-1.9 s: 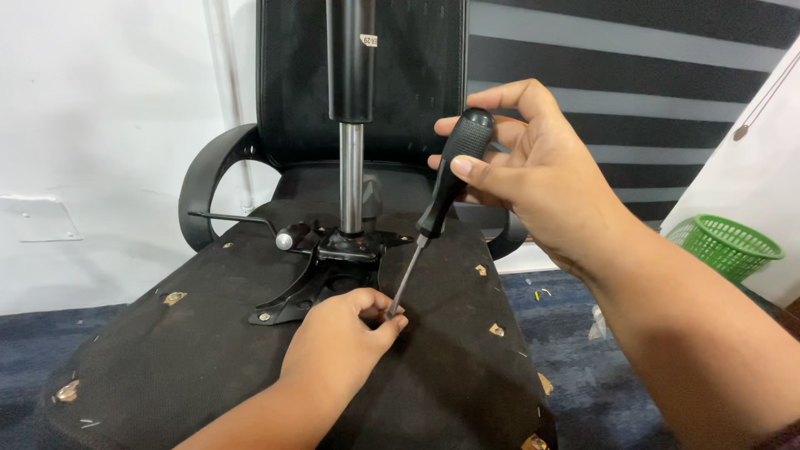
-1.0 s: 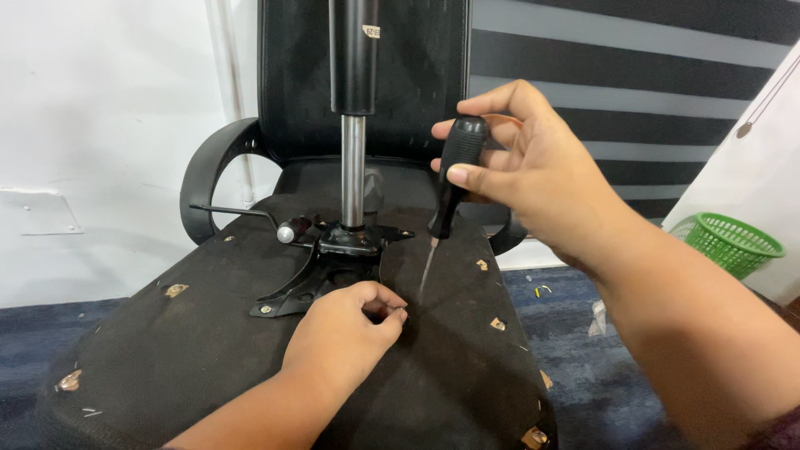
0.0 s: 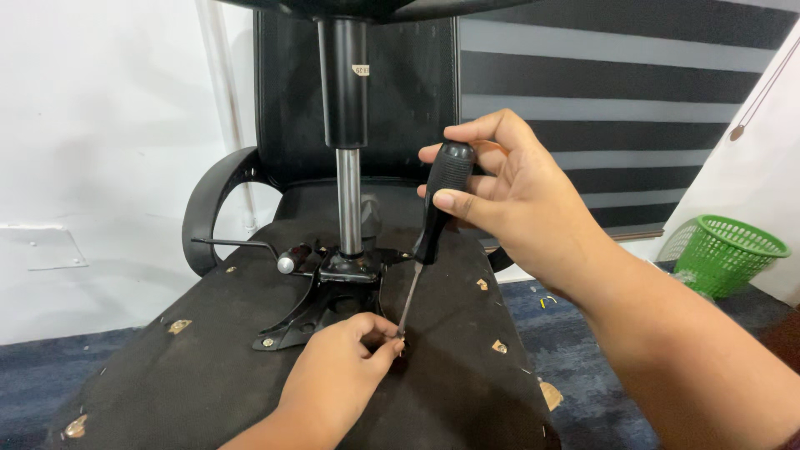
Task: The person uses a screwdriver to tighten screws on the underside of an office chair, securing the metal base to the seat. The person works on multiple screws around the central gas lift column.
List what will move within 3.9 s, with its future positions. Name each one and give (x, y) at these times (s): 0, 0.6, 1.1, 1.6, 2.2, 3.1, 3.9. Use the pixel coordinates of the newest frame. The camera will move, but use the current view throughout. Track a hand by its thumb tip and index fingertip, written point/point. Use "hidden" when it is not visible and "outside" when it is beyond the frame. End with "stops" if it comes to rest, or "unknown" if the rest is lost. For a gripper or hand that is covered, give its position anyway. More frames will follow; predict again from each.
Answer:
black-handled screwdriver: (432, 228) (404, 232) (391, 250) (419, 222) (416, 231) stops
right hand: (446, 193)/(451, 140) (398, 141)/(392, 139) (353, 201)/(372, 181) (417, 177)/(433, 117) (412, 189)/(420, 134) (425, 194)/(418, 139) (419, 169)/(404, 138)

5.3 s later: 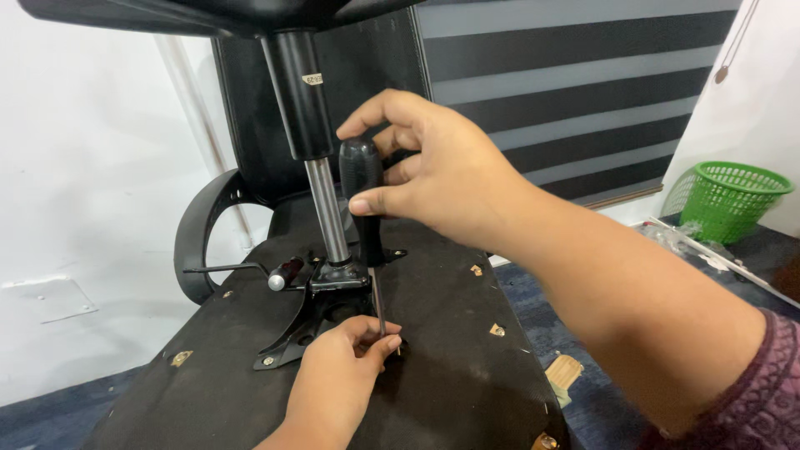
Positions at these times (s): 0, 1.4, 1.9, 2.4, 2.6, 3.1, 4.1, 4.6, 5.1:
black-handled screwdriver: (369, 233) (385, 233) (395, 231) (391, 231) (374, 234) (374, 235) (377, 235) (380, 238) (382, 257)
left hand: (399, 335)/(395, 338) (402, 330)/(396, 341) (409, 327)/(385, 337) (396, 320)/(388, 326) (392, 321)/(389, 332) (402, 330)/(396, 334) (398, 327)/(397, 319) (400, 334)/(389, 340) (406, 339)/(397, 327)
right hand: (358, 206)/(345, 141) (379, 162)/(375, 143) (383, 158)/(400, 154) (377, 159)/(390, 150) (373, 157)/(352, 138) (366, 150)/(346, 133) (373, 160)/(360, 143) (359, 172)/(347, 147) (347, 226)/(349, 173)

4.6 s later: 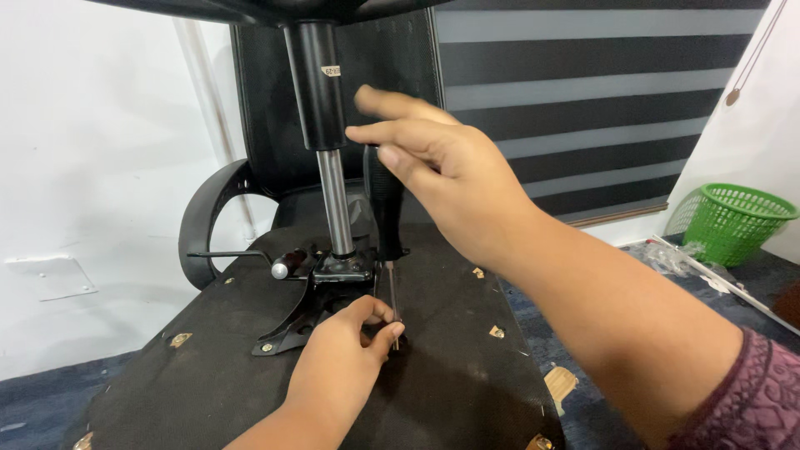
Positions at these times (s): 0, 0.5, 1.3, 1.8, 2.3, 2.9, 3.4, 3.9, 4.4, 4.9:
black-handled screwdriver: (389, 231) (390, 249) (433, 210) (455, 236) (437, 247) (444, 246) (437, 245) (434, 240) (430, 242) (378, 243)
left hand: (402, 329)/(391, 335) (408, 334)/(399, 322) (402, 339)/(399, 334) (403, 333)/(402, 318) (406, 340)/(401, 338) (418, 331)/(408, 329) (398, 340)/(397, 329) (400, 340)/(399, 332) (406, 335)/(399, 338) (404, 331)/(399, 341)
right hand: (371, 163)/(360, 139) (356, 218)/(362, 164) (437, 172)/(445, 103) (468, 211)/(493, 150) (438, 233)/(451, 157) (446, 224)/(460, 148) (441, 227)/(456, 148) (438, 223)/(445, 136) (435, 228)/(445, 136) (364, 193)/(329, 140)

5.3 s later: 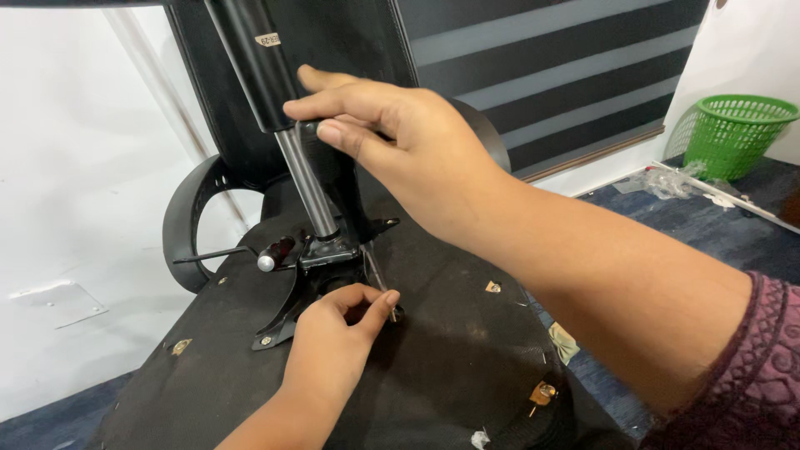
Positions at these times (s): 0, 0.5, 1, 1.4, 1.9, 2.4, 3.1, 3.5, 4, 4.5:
left hand: (399, 290)/(387, 316) (397, 299)/(383, 305) (395, 300)/(393, 293) (392, 300)/(390, 290) (405, 302)/(393, 295) (390, 296)/(391, 290) (385, 306)/(383, 295) (382, 312)/(387, 303) (383, 308)/(388, 303) (385, 288)/(361, 251)
right hand: (316, 147)/(290, 115) (311, 117)/(283, 95) (308, 150)/(282, 115) (297, 138)/(276, 108) (328, 142)/(312, 112) (339, 123)/(326, 110) (332, 128)/(337, 108) (342, 127)/(347, 112) (362, 133)/(362, 110) (320, 133)/(317, 111)

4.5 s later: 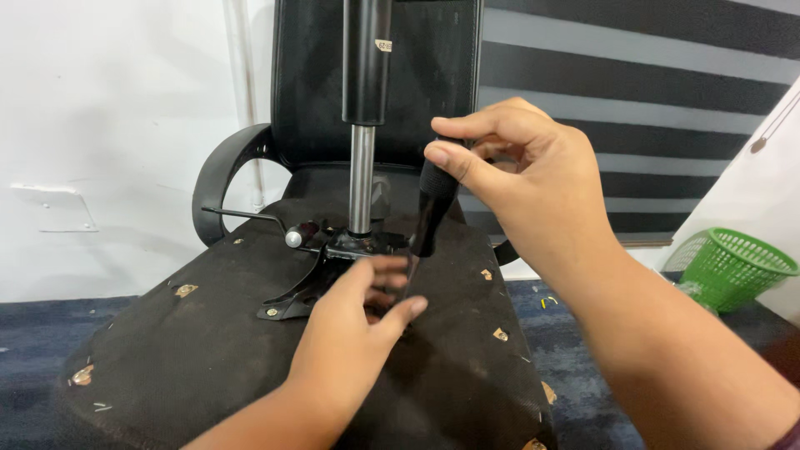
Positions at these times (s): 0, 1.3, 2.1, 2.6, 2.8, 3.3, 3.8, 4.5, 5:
black-handled screwdriver: (426, 225) (441, 229) (441, 231) (437, 231) (437, 231) (437, 232) (448, 238) (429, 235) (431, 236)
left hand: (422, 304)/(405, 262) (476, 202)/(459, 196) (456, 213)/(433, 195) (460, 216)/(419, 197) (468, 195)/(438, 172) (457, 206)/(425, 178) (464, 241)/(429, 186) (442, 224)/(404, 198) (434, 230)/(411, 197)
right hand: (434, 149)/(434, 129) (468, 139)/(457, 128) (477, 131)/(460, 130) (476, 136)/(452, 131) (467, 147)/(452, 128) (461, 154)/(459, 141) (444, 159)/(449, 142) (449, 146)/(438, 138) (448, 161)/(427, 130)

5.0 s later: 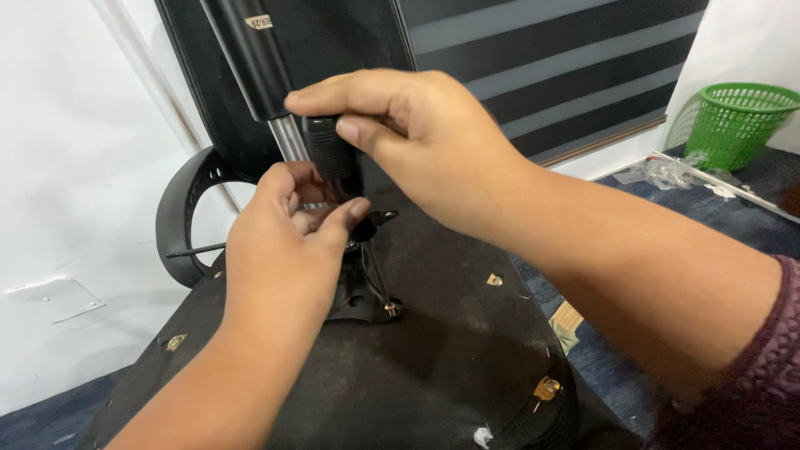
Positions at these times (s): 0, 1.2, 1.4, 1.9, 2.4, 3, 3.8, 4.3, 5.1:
black-handled screwdriver: (354, 211) (355, 208) (362, 206) (366, 195) (356, 201) (350, 213) (347, 212) (348, 213) (354, 208)
left hand: (361, 203)/(330, 175) (371, 198)/(352, 176) (379, 211)/(347, 206) (319, 284)/(332, 251) (346, 352)/(357, 311) (346, 354)/(355, 308) (354, 348)/(360, 312) (384, 339)/(362, 314) (394, 308)/(377, 297)
right hand: (328, 126)/(290, 99) (325, 147)/(309, 105) (321, 154)/(327, 112) (349, 108)/(355, 108) (360, 101)/(356, 102) (331, 147)/(334, 119) (337, 134)/(327, 109) (334, 148)/(319, 110) (341, 108)/(332, 101)

